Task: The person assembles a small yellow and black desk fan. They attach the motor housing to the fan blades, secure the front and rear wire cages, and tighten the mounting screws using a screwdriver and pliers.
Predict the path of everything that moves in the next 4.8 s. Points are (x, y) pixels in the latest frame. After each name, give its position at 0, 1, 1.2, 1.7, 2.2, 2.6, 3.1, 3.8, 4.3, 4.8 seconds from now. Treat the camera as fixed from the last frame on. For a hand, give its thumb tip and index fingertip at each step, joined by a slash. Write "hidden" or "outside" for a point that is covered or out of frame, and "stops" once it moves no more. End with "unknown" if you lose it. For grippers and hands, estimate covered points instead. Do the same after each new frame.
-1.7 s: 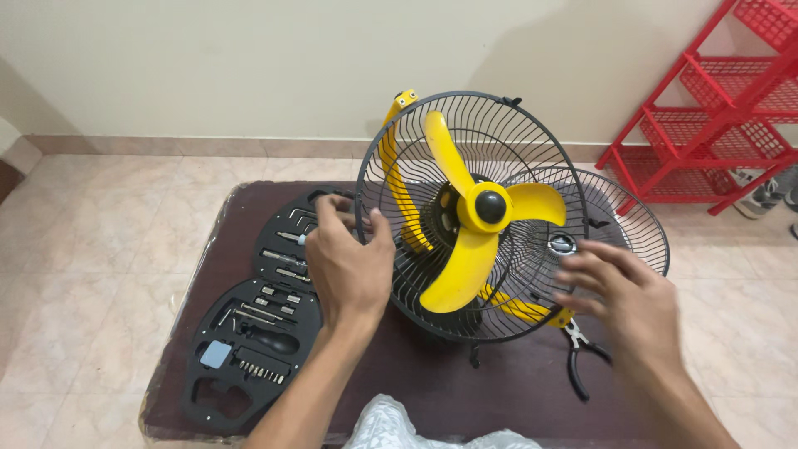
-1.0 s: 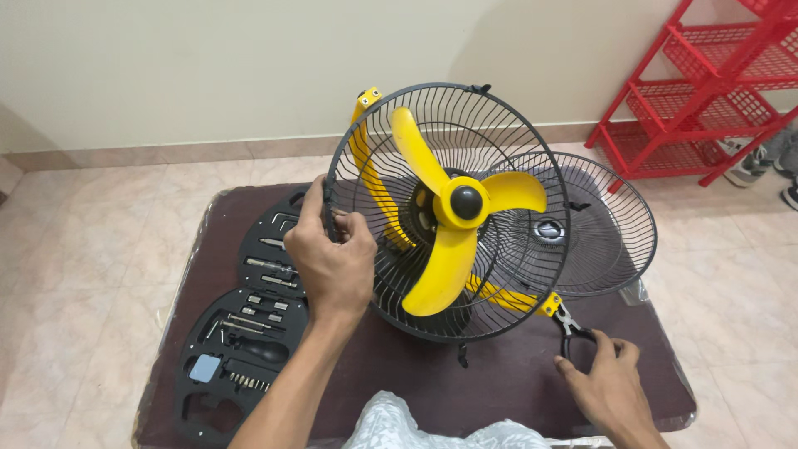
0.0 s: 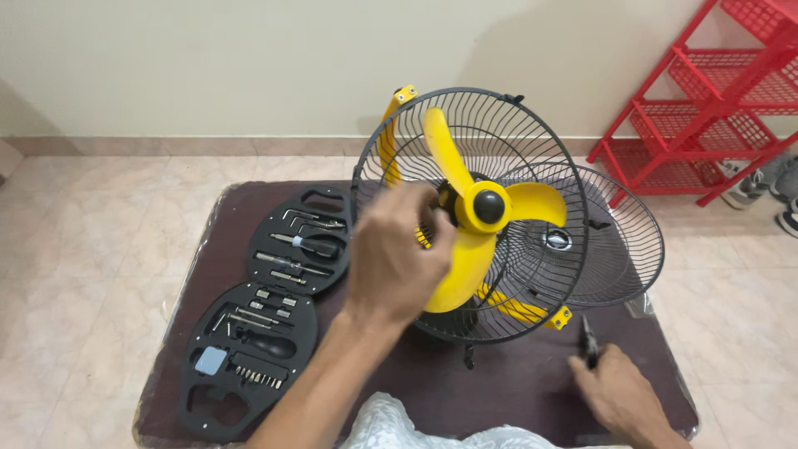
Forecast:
black-handled pliers: (590, 348) (622, 342) (600, 357) (593, 363) (592, 363) (593, 363) (591, 359) (542, 262) (521, 258) (632, 335)
left hand: (442, 212)/(428, 193) (469, 240)/(463, 241) (474, 231)/(473, 197) (493, 265)/(459, 186) (511, 276)/(463, 234) (470, 206)/(461, 202) (463, 197)/(463, 203) (465, 202)/(475, 210) (461, 202)/(471, 210) (467, 222)/(467, 231)
right hand: (576, 360)/(606, 367) (605, 352)/(613, 358) (579, 366)/(609, 370) (566, 382)/(605, 365) (564, 385)/(604, 365) (562, 386)/(602, 367) (559, 373)/(606, 361) (521, 303)/(545, 229) (498, 298)/(535, 221) (599, 339)/(632, 326)

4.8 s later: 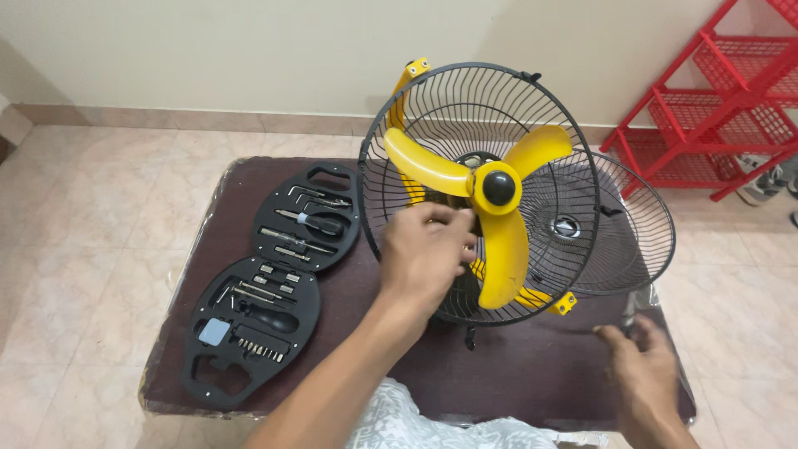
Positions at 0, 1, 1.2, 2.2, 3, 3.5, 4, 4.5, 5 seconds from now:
black-handled pliers: (630, 322) (531, 334) stops
left hand: (467, 205)/(467, 214) (326, 243)/(323, 230) (335, 202)/(326, 174) (498, 245)/(511, 250) (494, 224)/(506, 236) (484, 220)/(494, 232) (484, 222)/(497, 235) (478, 222)/(488, 240) (460, 196)/(452, 202)
right hand: (597, 326)/(630, 314) (549, 331)/(553, 322) (611, 288)/(620, 278) (482, 192)/(516, 177) (487, 191)/(524, 185) (483, 196)/(513, 178) (481, 186)/(516, 184) (486, 189)/(521, 184) (509, 180)/(530, 179)

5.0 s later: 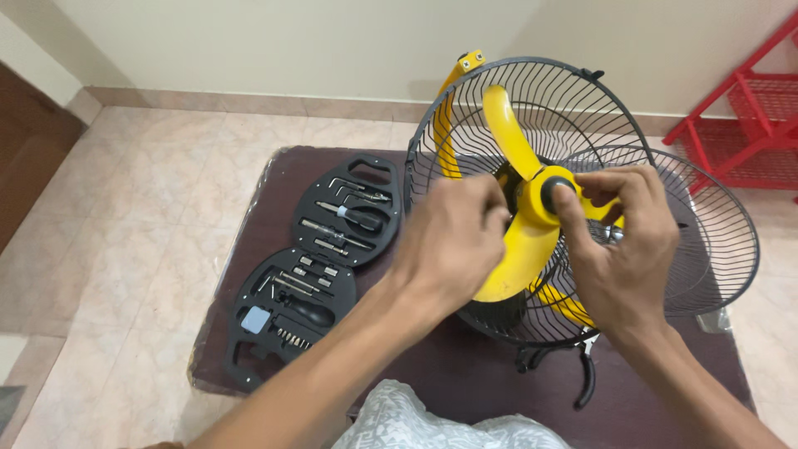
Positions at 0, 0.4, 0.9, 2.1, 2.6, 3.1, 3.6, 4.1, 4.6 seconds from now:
yellow and black desk fan: (535, 201) (532, 206) (532, 206) (532, 206) (529, 203) (518, 202) stops
black and blue-grey screwdriver: (352, 215) (352, 215) (352, 215) (352, 215) (352, 215) (352, 215) (352, 215) (366, 217) (384, 122)
left hand: (505, 209)/(496, 214) (582, 182)/(529, 112) outside (465, 90)/(447, 30) (451, 99)/(452, 47) (364, 101)/(370, 96) (327, 235)/(347, 215) (349, 228)/(362, 204) (373, 137)/(376, 105)
right hand: (562, 194)/(586, 193) (608, 204)/(548, 196) (626, 224)/(634, 128) (709, 214)/(687, 223) (643, 254)/(623, 234) (738, 260)/(720, 253) (637, 296)/(629, 281) (581, 258)/(576, 241) (513, 169)/(515, 121)

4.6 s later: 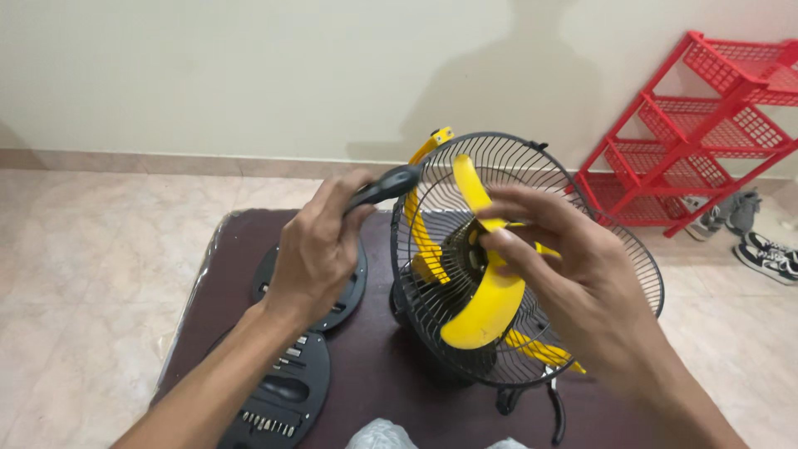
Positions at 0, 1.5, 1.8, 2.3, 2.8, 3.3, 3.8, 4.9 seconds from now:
black and blue-grey screwdriver: (374, 193) (498, 106) (486, 96) (486, 99) (510, 110) (505, 107) (504, 98) (493, 100)
left hand: (365, 207)/(367, 179) (462, 158)/(448, 138) (463, 164)/(451, 143) (462, 164)/(451, 142) (457, 165)/(451, 148) (458, 162)/(451, 145) (456, 164)/(448, 150) (434, 179)/(451, 153)
right hand: (504, 238)/(496, 196) (492, 115)/(496, 90) (484, 104)/(493, 79) (481, 85)/(496, 86) (521, 74)/(532, 82) (525, 76)/(535, 90) (510, 91)/(515, 75) (505, 92)/(515, 92)

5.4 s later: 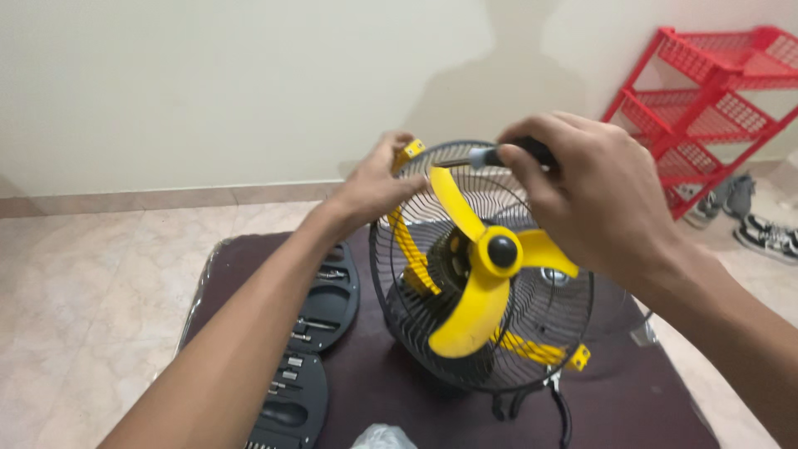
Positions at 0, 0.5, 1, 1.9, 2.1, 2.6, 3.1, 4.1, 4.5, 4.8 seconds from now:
yellow and black desk fan: (483, 264) (523, 286) (523, 286) (499, 281) (494, 280) (506, 279) (484, 272) (499, 278) stops
black and blue-grey screwdriver: (495, 157) (708, 371) (678, 424) (659, 413) (646, 407) (628, 435) (619, 430) (626, 423) (621, 431) (645, 412)
left hand: (430, 180)/(409, 136) (429, 395)/(439, 377) (578, 444)/(532, 382) (603, 436)/(599, 378) (601, 442)/(605, 380) outside/(598, 385) (579, 443)/(586, 364) outside/(600, 376) outside/(599, 375) outside/(592, 377)
right hand: (514, 158)/(516, 148) (718, 371)/(712, 356) (692, 436)/(687, 411) (662, 423)/(668, 404) (652, 418)/(659, 407) (623, 430)/outside outside/(635, 432) (622, 416)/(624, 417) (616, 425)/(609, 414) (646, 417)/(626, 403)

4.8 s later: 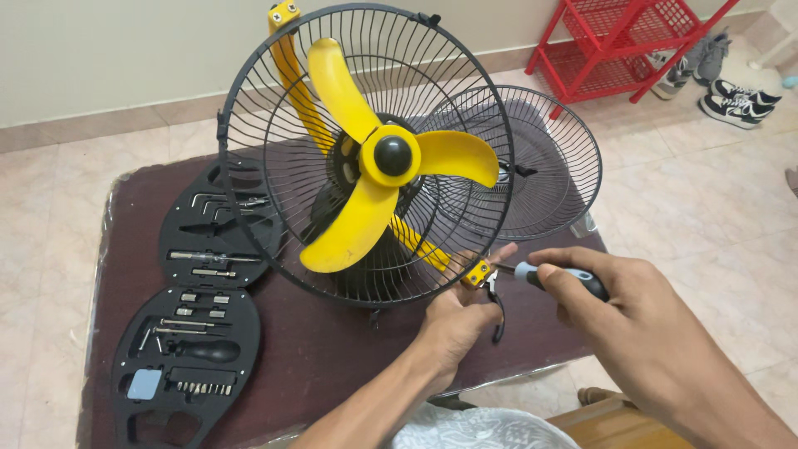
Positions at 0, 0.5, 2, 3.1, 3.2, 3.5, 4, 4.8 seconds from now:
black and blue-grey screwdriver: (549, 277) (540, 285) (555, 243) (536, 263) (534, 261) (534, 255) (455, 239) (221, 330)
left hand: (499, 320)/(507, 253) (498, 315)/(499, 255) (457, 346)/(444, 343) (370, 78)/(356, 70) (367, 80)/(355, 70) (363, 92)/(357, 74) (388, 261)/(432, 271) (213, 315)/(216, 323)
right hand: (546, 281)/(534, 272) (537, 292)/(526, 278) (541, 230)/(549, 266) (515, 261)/(527, 292) (514, 258)/(526, 290) (515, 252)/(524, 284) (459, 286)/(431, 254) (312, 401)/(255, 323)

